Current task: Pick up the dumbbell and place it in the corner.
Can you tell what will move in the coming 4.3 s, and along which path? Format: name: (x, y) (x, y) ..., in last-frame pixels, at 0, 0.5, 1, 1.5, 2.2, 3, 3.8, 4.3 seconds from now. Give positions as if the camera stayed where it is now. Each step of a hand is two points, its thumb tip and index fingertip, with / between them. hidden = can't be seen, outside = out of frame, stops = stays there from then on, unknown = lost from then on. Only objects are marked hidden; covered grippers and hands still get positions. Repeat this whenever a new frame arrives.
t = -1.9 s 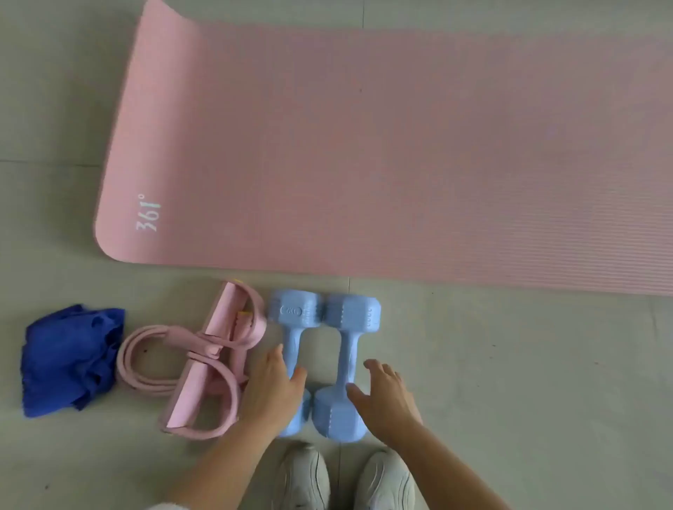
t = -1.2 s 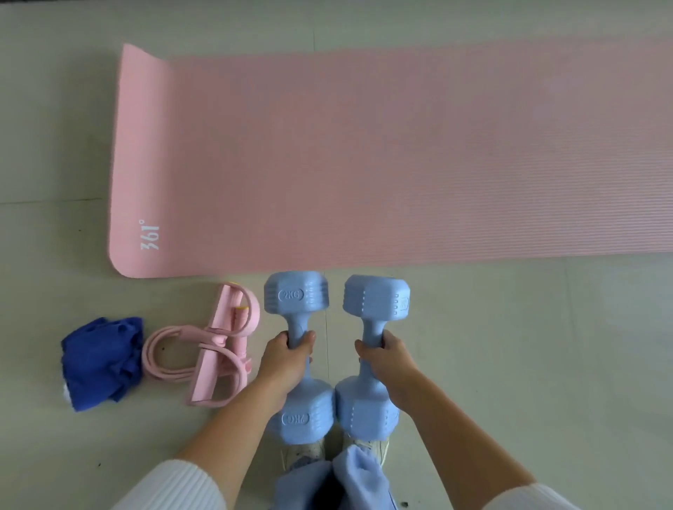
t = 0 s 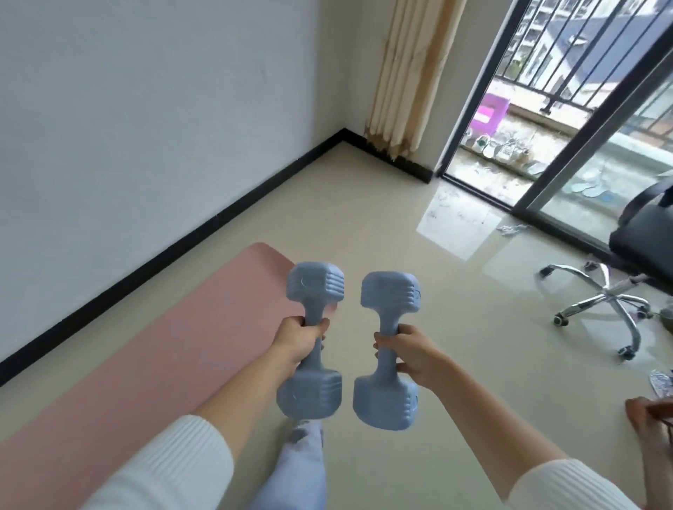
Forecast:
light blue dumbbell: (312, 339) (375, 173) (419, 107) (423, 102) (402, 171) (397, 175) (400, 169) (400, 169)
light blue dumbbell: (387, 349) (426, 164) (455, 96) (447, 93) (421, 166) (414, 166) (417, 153) (417, 153)
left hand: (329, 319)/(326, 332) (387, 166)/(384, 172) (427, 103)/(425, 107) (429, 100)/(428, 103) (406, 170)/(404, 173) (402, 172)/(400, 176) (400, 168)/(395, 169) (405, 109)/(401, 113)
right hand: (374, 338)/(376, 340) (415, 176)/(416, 178) (445, 112)/(446, 116) (439, 111)/(440, 115) (415, 178)/(415, 181) (408, 179)/(408, 180) (413, 170)/(416, 174) (420, 111)/(420, 115)

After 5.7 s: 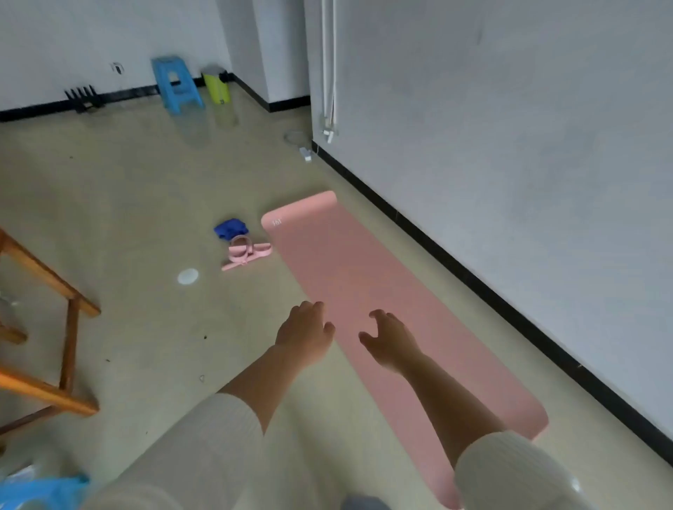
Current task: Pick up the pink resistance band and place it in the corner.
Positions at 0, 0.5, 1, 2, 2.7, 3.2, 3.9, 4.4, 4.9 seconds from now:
pink pedal resistance band: (245, 251) (245, 251) (245, 251) (245, 251) (246, 247) (242, 252) (234, 183) (256, 170) (314, 245)
left hand: (328, 318)/(323, 303) (231, 196)/(230, 192) (195, 154)/(195, 152) (225, 233)/(226, 233) (232, 246)/(234, 244) (225, 246)/(228, 242) (214, 178)/(219, 175) (235, 162)/(245, 159) (292, 227)/(308, 223)
right hand: (362, 331)/(373, 312) (262, 198)/(271, 188) (218, 159)/(226, 153) (244, 237)/(251, 237) (268, 247)/(270, 245) (260, 254)/(261, 253) (252, 185)/(254, 183) (256, 174)/(262, 171) (286, 267)/(288, 265)

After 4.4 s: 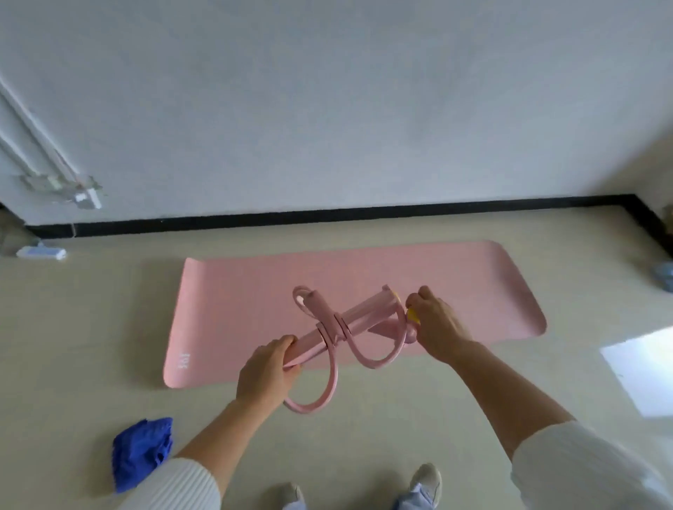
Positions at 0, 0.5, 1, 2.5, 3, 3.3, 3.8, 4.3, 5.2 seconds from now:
pink pedal resistance band: (336, 328) (609, 300) outside outside outside (657, 232) (636, 252) (639, 260) (634, 259)
left hand: (300, 358)/(296, 336) (598, 313)/(593, 292) outside outside outside (664, 215)/(664, 212) (646, 229)/(650, 229) (646, 237)/(653, 236) (646, 236)/(657, 235)
right hand: (414, 327)/(411, 313) outside outside outside outside outside (651, 250)/(652, 251) (647, 259)/(651, 259) (657, 258)/(651, 258)

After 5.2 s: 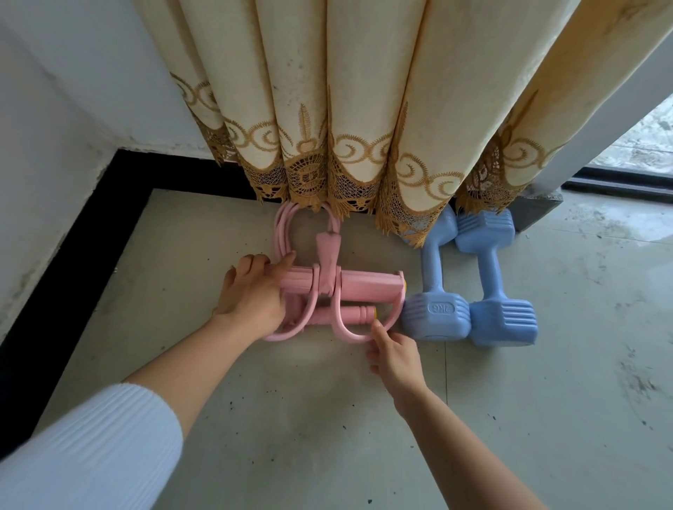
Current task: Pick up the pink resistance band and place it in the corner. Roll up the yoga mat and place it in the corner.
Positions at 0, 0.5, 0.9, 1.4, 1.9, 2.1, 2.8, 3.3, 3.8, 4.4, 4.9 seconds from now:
pink pedal resistance band: (327, 282) (329, 285) (311, 284) stops
left hand: (280, 285)/(288, 243) (258, 269)/(256, 200) unknown
right hand: (373, 318)/(367, 344) (370, 297)/(381, 305) unknown

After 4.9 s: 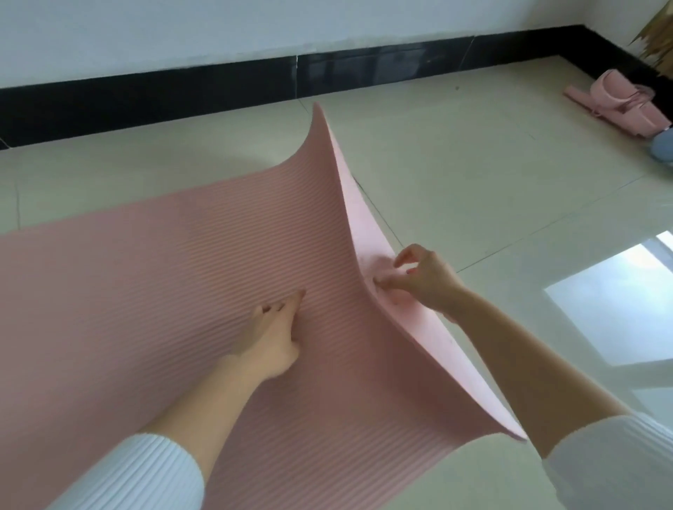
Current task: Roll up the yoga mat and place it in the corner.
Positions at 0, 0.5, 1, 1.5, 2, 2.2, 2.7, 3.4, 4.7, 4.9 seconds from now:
pink yoga mat: (252, 315) (301, 305) (332, 294) (278, 312) (281, 319) (267, 329) (220, 359) (85, 405) outside outside
left hand: (292, 335)/(302, 281) (351, 266)/(329, 247) (352, 236)/(347, 255) (269, 253)/(254, 252) (278, 284)/(266, 278) (246, 294)/(239, 263) (222, 333)/(200, 308) (46, 407)/(66, 373) outside outside
right hand: (374, 279)/(393, 268) (375, 298)/(390, 251) (383, 295)/(374, 278) (309, 314)/(331, 279) (313, 309)/(300, 301) (307, 323)/(318, 278) (253, 335)/(250, 315) (91, 364)/(105, 346) outside outside

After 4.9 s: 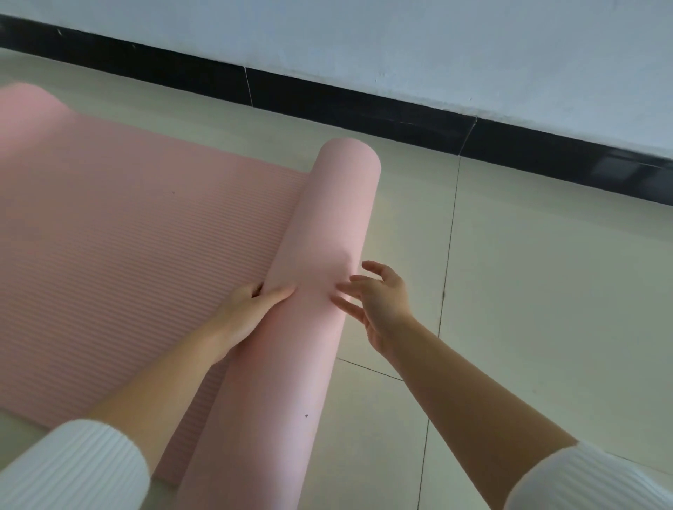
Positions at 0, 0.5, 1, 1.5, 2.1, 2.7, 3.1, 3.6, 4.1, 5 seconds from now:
pink yoga mat: (289, 305) (302, 307) (471, 347) (636, 415) (612, 402) (554, 368) (488, 343) (411, 321) (338, 290) (421, 321)
left hand: (297, 284)/(296, 290) (304, 290)/(299, 280) (476, 359)/(459, 318) (636, 408)/(631, 369) (617, 391)/(598, 359) (537, 362)/(542, 348) (534, 387)/(473, 322) (415, 313)/(395, 284) (315, 284)/(329, 250) (426, 328)/(393, 309)
right hand: (341, 287)/(357, 267) (336, 295)/(343, 300) (525, 338)/(515, 342) outside (668, 364)/(670, 366) (598, 315)/(582, 334) (556, 280)/(543, 282) (441, 249)/(424, 262) (376, 264)/(362, 250) (452, 278)/(445, 293)

